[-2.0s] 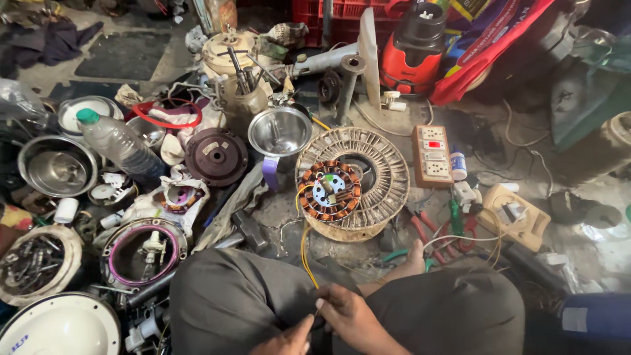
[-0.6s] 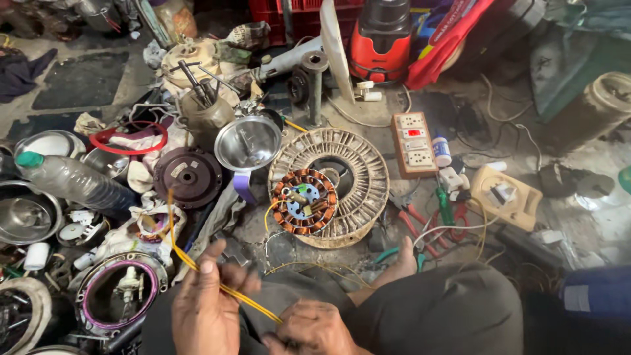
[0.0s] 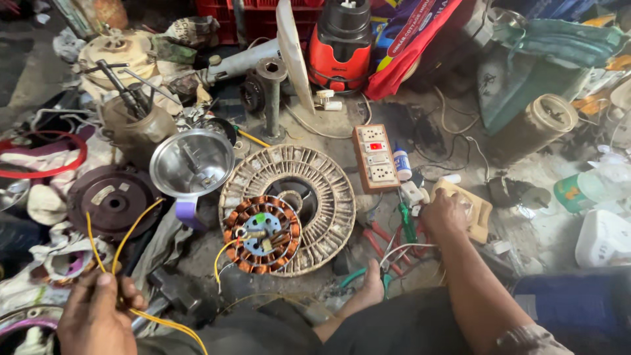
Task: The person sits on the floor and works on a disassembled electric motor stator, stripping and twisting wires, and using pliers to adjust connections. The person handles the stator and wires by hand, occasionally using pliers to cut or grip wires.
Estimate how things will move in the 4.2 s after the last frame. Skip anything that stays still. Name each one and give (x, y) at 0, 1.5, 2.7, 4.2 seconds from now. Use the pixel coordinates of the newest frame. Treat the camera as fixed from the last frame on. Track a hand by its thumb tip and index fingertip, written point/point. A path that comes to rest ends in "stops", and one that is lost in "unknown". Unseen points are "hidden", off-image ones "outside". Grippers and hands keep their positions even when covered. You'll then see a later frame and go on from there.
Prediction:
yellow twin test wire: (143, 316) outside outside outside
left hand: (106, 277)/(111, 274) outside outside outside
right hand: (429, 209)/(439, 195) (324, 263)/(333, 257) (284, 339)/(276, 334) (285, 337)/(276, 333)

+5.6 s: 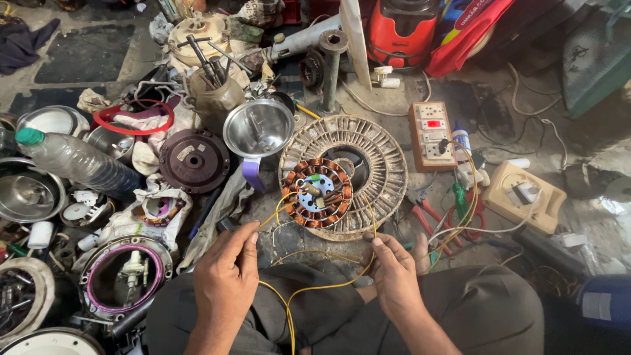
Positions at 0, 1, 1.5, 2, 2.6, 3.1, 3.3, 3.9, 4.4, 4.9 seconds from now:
yellow twin test wire: (288, 304) (299, 291) (315, 289) (317, 296) (319, 310) (315, 307) (314, 304) (314, 302) (312, 297) (313, 303)
left hand: (254, 235)/(254, 224) (266, 225)/(266, 211) (295, 238)/(296, 224) (298, 239)/(300, 224) (282, 230)/(284, 218) (280, 229)/(282, 218) (281, 228)/(282, 217) (287, 221)/(288, 209) (308, 215)/(313, 193) (302, 223)/(307, 201)
right hand: (379, 240)/(366, 238) (385, 234)/(373, 231) (400, 244)/(390, 244) (376, 256)/(370, 261) (410, 229)/(410, 219) (398, 229)/(398, 219) (398, 230)/(397, 220) (399, 232)/(397, 222) (398, 231)/(396, 221) (402, 235)/(399, 224)

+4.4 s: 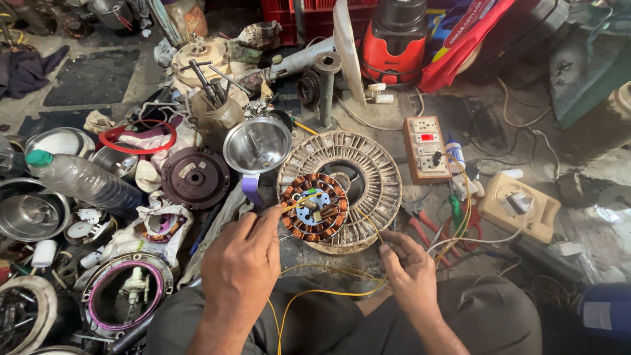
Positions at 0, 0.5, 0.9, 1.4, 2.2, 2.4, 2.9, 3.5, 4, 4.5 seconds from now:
yellow twin test wire: (280, 325) (280, 333) (279, 328) (282, 326) (281, 327) (281, 326) (278, 323) (279, 323) (297, 302) (259, 278)
left hand: (272, 230)/(277, 205) (265, 240)/(269, 214) (266, 238)/(269, 214) (270, 240)/(272, 219) (268, 240)/(272, 219) (267, 243)/(270, 220) (269, 242)/(271, 220) (269, 240)/(269, 219) (286, 293)/(290, 289) (216, 245)/(217, 241)
right hand: (384, 248)/(382, 237) (388, 252)/(385, 239) (377, 254)/(374, 243) (380, 250)/(378, 239) (379, 250)/(376, 239) (380, 250)/(376, 239) (376, 251)/(373, 239) (378, 248)/(376, 237) (311, 303)/(318, 295) (436, 181)/(439, 167)

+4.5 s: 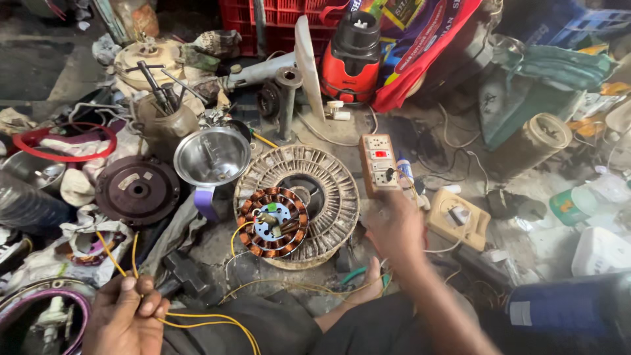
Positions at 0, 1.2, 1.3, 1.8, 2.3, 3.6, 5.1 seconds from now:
yellow twin test wire: (182, 318) (221, 316) (221, 317) (227, 313) (228, 313) (233, 311) (219, 313)
copper-wound motor stator: (272, 222) (272, 222) (272, 222) (266, 230) (271, 230) (268, 230) (288, 220)
left hand: (130, 281)/(131, 276) (182, 254)/(182, 253) (178, 260)/(179, 258) (173, 261)/(173, 259) (176, 259)/(176, 258) (177, 262)/(172, 254) (319, 225)/(313, 223)
right hand: (374, 209)/(377, 195) (346, 245)/(344, 233) (308, 265)/(318, 243) (287, 258)/(304, 241) (295, 251)/(308, 241) (310, 230)/(314, 226) (340, 217)/(337, 219)

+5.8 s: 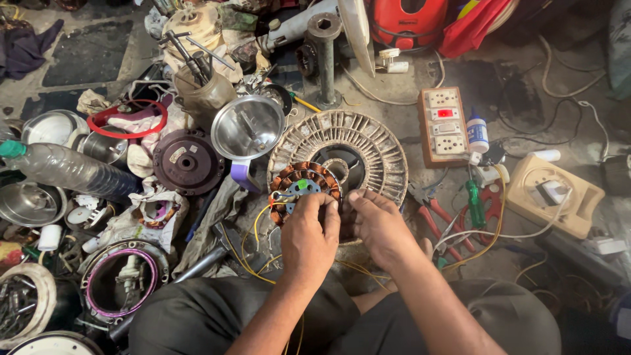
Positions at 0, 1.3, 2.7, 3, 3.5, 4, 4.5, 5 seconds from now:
copper-wound motor stator: (305, 195) (303, 197) (285, 199) (280, 201) (284, 205) (284, 202) stops
dark sandpaper piece: hidden hidden hidden (409, 212) (345, 223) (365, 222) (374, 235) (367, 232)
left hand: (335, 203)/(328, 202) (336, 205)/(330, 204) (314, 213)/(307, 209) (308, 213)/(302, 210) (312, 223)/(309, 216) (312, 219)/(309, 210) (314, 217)/(310, 210) (319, 215)/(312, 211)
right hand: (354, 194)/(348, 197) (374, 192)/(370, 193) (377, 224)/(388, 222) (393, 213)/(405, 200) (332, 221)/(335, 213) (367, 210)/(363, 206) (381, 246)/(375, 223) (354, 237)/(360, 216)

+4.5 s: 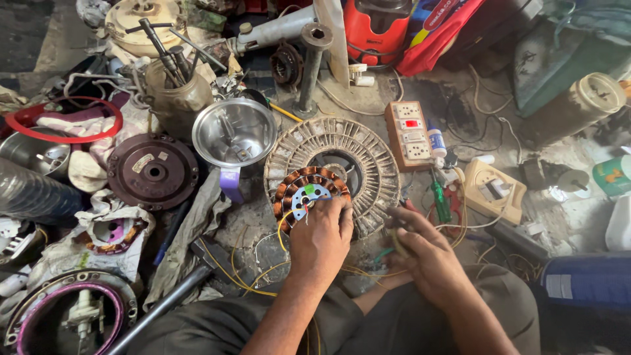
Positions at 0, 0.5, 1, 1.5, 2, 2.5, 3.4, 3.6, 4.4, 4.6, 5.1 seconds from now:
dark sandpaper piece: (396, 225) (392, 223) (367, 207) (403, 191) (371, 206) (402, 205) (401, 218) (413, 227) (430, 193) (387, 213) (401, 208)
right hand: (407, 234)/(394, 215) (382, 229)/(382, 209) (360, 210)/(360, 196) (386, 198)/(393, 177) (359, 208)/(361, 194) (391, 202)/(393, 192) (399, 215)/(395, 206) (408, 227)/(405, 222) (415, 193)/(421, 183) (376, 216)/(377, 208) (409, 196)/(402, 196)

